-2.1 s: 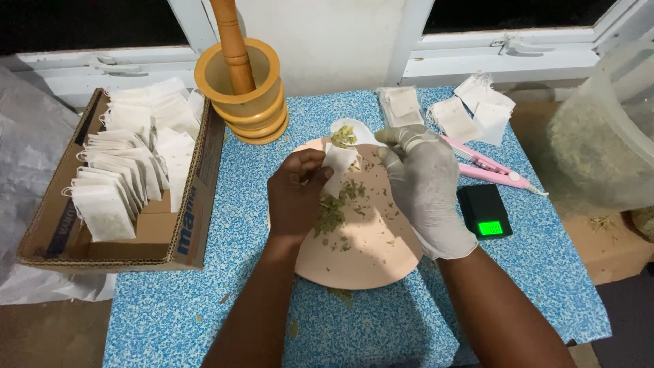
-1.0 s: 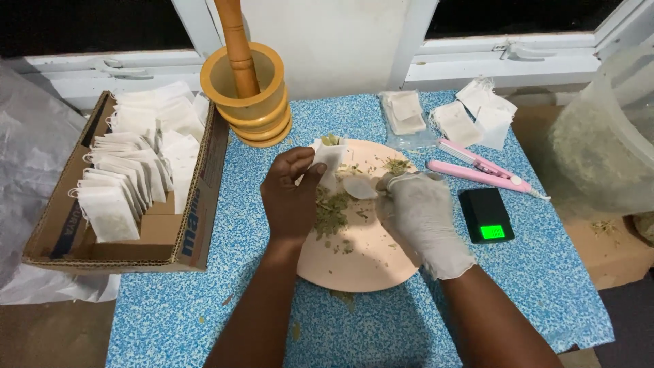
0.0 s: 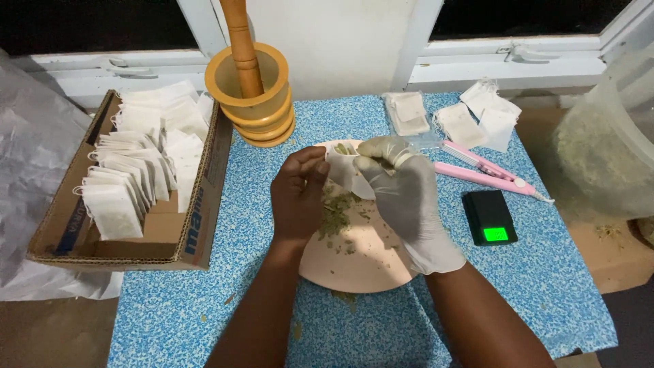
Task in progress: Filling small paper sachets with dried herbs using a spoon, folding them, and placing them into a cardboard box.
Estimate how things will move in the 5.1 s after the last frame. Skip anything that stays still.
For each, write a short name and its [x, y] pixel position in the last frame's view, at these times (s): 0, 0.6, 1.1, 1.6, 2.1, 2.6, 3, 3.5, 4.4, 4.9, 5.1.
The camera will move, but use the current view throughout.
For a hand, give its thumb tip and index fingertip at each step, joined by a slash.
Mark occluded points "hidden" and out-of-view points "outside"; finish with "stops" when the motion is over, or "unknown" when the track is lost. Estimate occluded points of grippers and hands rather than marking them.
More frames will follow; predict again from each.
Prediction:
white plastic spoon: [368, 191] [356, 192] [373, 193] [349, 167] [336, 187] [342, 176] [355, 150] [371, 157] [386, 177] [362, 197] [358, 200]
white paper sachet: [341, 168] [331, 173] [287, 161] [276, 154] [264, 150] [269, 151] [283, 162] [292, 165] [302, 179] [318, 211] [320, 210]
left hand: [317, 161]/[320, 146] [315, 159]/[320, 154] [266, 150]/[263, 136] [266, 147]/[255, 135] [254, 143]/[241, 134] [259, 143]/[247, 134] [270, 149]/[259, 138] [276, 152]/[271, 138] [287, 166]/[291, 171] [306, 191]/[320, 176] [309, 188]/[320, 176]
right hand: [353, 160]/[355, 151] [335, 171]/[336, 166] [388, 204]/[392, 193] [367, 166]/[361, 161] [357, 181]/[347, 187] [360, 177]/[349, 178] [382, 151]/[367, 147] [410, 151]/[389, 149] [422, 166]/[420, 173] [395, 178]/[391, 190] [378, 194]/[380, 194]

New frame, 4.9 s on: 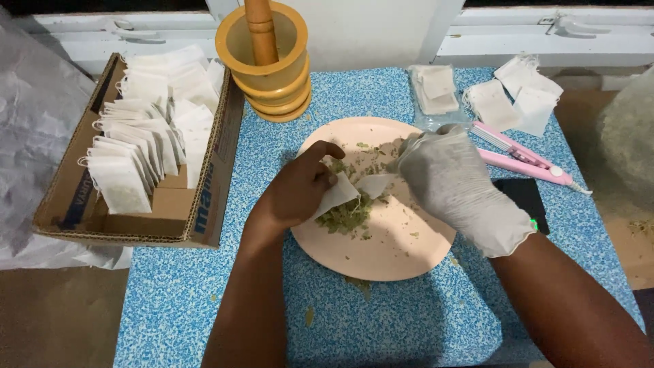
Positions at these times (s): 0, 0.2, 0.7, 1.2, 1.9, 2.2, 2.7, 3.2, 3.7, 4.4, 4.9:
white plastic spoon: [384, 181] [380, 184] [397, 172] [417, 161] [426, 158] [422, 163] [406, 155] [393, 152] [386, 154] [407, 109] [388, 145]
white paper sachet: [336, 193] [339, 192] [330, 173] [337, 175] [355, 179] [357, 183] [361, 180] [360, 169] [362, 167] [334, 148] [314, 157]
left hand: [325, 171]/[340, 157] [328, 168]/[340, 156] [318, 151]/[328, 141] [330, 161]/[337, 156] [347, 170]/[351, 162] [350, 172]/[354, 167] [362, 161]/[365, 147] [369, 186]/[365, 143] [371, 185]/[366, 139] [349, 168]/[335, 126] [320, 174]/[320, 151]
right hand: [422, 162]/[416, 175] [401, 179]/[404, 178] [411, 178]/[399, 170] [433, 164]/[422, 151] [446, 159]/[432, 147] [442, 164]/[429, 154] [427, 150]/[423, 144] [417, 146]/[422, 140] [423, 129]/[417, 141] [437, 97]/[421, 91] [417, 134]/[420, 142]

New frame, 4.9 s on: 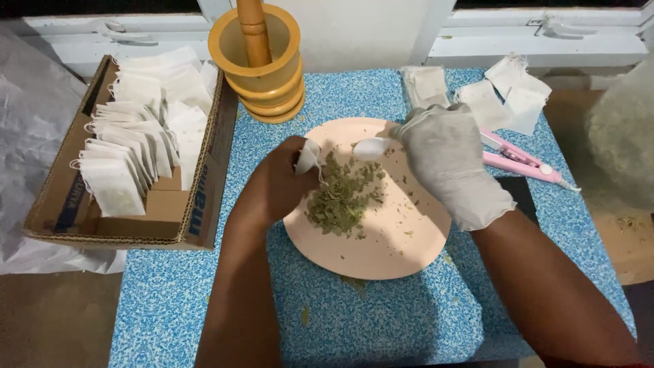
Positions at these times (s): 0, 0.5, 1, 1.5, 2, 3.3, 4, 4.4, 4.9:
white plastic spoon: [382, 145] [359, 175] [371, 174] [402, 152] [390, 152] [390, 177] [371, 132] [359, 144] [361, 172]
white paper sachet: [309, 157] [324, 168] [303, 150] [329, 162] [345, 168] [326, 127] [306, 144] [329, 162] [324, 151]
left hand: [315, 174]/[315, 152] [339, 184]/[336, 163] [318, 161]/[316, 137] [336, 167]/[337, 140] [352, 180]/[348, 144] [328, 149]/[323, 115] [306, 145]/[312, 135] [329, 162]/[332, 153] [323, 153]/[332, 144]
right hand: [410, 134]/[413, 142] [368, 170]/[375, 162] [381, 179]/[371, 168] [413, 155]/[401, 142] [416, 149]/[408, 141] [408, 183]/[404, 176] [398, 131]/[387, 132] [373, 149]/[371, 149] [375, 172]/[363, 162]

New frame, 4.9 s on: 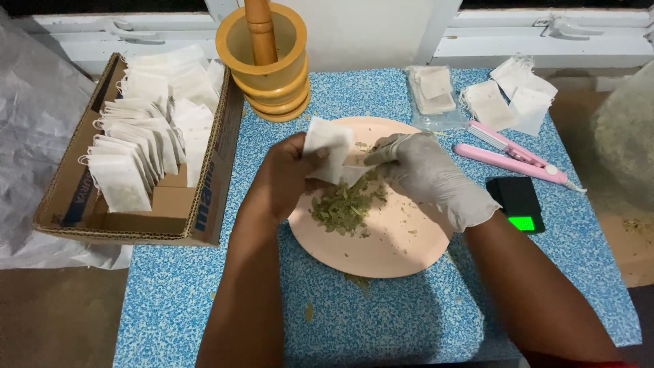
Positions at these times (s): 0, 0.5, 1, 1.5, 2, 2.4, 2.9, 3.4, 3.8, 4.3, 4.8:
white plastic spoon: [364, 171] [390, 165] [437, 145] [416, 138] [395, 146] [388, 145] [389, 140] [403, 156] [390, 175] stops
white paper sachet: [327, 149] [318, 139] [340, 159] [356, 172] [360, 177] [362, 164] [356, 159] [319, 130] [338, 132] [377, 141] [379, 155]
left hand: [326, 151]/[335, 143] [316, 138]/[318, 130] [335, 151]/[334, 156] [342, 157]/[346, 164] [359, 152]/[367, 141] [366, 188]/[363, 132] [366, 183]/[359, 136] [338, 136]/[317, 111] [348, 152]/[326, 106] [367, 155]/[361, 123] [358, 157]/[365, 151]
right hand: [378, 171]/[365, 161] [398, 175]/[392, 159] [458, 151]/[442, 135] [438, 137]/[423, 130] [421, 136]/[423, 137] [414, 118]/[422, 134] [450, 121]/[432, 144] [417, 160]/[422, 157] [400, 168]/[396, 150] [391, 157]/[393, 148] [390, 157]/[392, 151]

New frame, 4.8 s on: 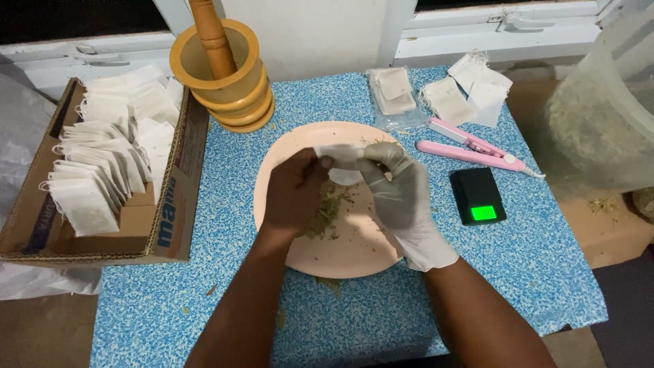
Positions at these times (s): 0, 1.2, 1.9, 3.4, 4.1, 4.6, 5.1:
white paper sachet: [340, 157] [350, 157] [353, 160] [335, 164] [490, 148] [485, 169] [479, 178]
left hand: [320, 161]/[328, 155] [342, 173]/[344, 159] [322, 152]/[310, 144] [326, 164]/[318, 137] [321, 158]/[310, 128] [321, 159]/[315, 131] [321, 161]/[315, 132]
right hand: [349, 159]/[350, 153] [351, 171]/[352, 158] [353, 164]/[353, 154] [349, 175]/[355, 157] [502, 161]/[517, 142] [498, 179]/[513, 161] [492, 182]/[500, 170]

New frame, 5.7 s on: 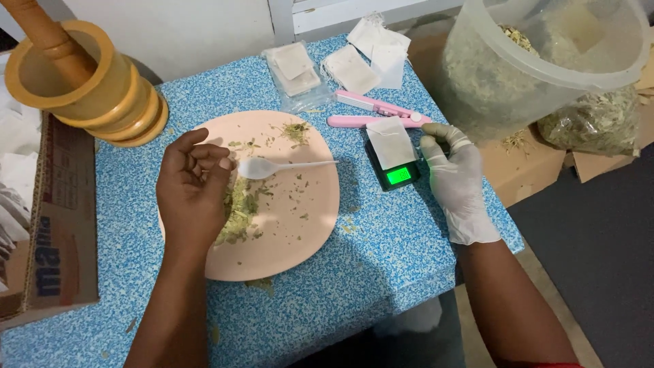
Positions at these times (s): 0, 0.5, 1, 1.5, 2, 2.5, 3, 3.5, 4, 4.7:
white paper sachet: [390, 142] [390, 142] [390, 142] [390, 142] [390, 142] [394, 140] [378, 119] [219, 138] [206, 152] outside
left hand: [218, 160]/[202, 132] [220, 161]/[204, 132] [221, 161]/[203, 132] [223, 161]/[205, 133] [219, 160]/[202, 131] [207, 159]/[189, 130] [185, 148]/[165, 125] [175, 142]/[185, 122] [175, 152]/[181, 138] outside
right hand: [425, 139]/[424, 127] [424, 139]/[424, 127] [424, 140]/[424, 128] [422, 141]/[423, 128] [411, 131]/[408, 123] [401, 132]/[403, 123] [398, 109]/[398, 94] [235, 127]/[236, 105] [211, 160]/[214, 138] [240, 163]/[234, 142]

